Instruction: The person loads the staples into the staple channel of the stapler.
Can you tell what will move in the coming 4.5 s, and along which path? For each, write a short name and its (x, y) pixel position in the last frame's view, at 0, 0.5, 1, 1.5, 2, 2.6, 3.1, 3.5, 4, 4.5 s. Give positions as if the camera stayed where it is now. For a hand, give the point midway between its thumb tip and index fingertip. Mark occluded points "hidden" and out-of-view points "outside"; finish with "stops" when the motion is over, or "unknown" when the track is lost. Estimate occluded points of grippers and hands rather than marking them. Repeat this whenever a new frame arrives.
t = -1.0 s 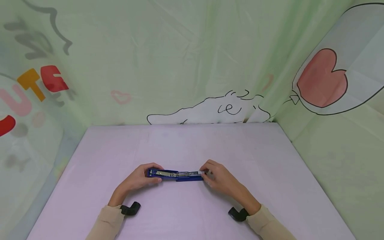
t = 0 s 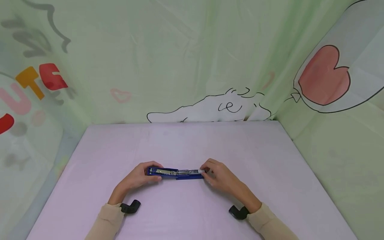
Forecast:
left hand: (172, 173) (172, 174) (172, 174) (172, 174) (172, 174) (173, 173) (174, 172) (176, 171) (178, 171) (180, 172)

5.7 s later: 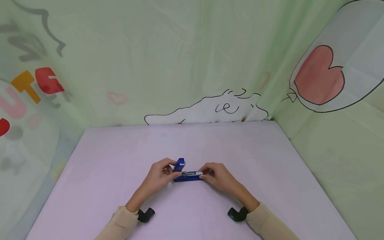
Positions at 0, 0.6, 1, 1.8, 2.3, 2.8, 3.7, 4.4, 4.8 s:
blue stapler: (184, 174) (186, 173) (188, 173) (190, 172) (191, 172) stops
left hand: (189, 169) (192, 169) (194, 170) (198, 171) (199, 171) stops

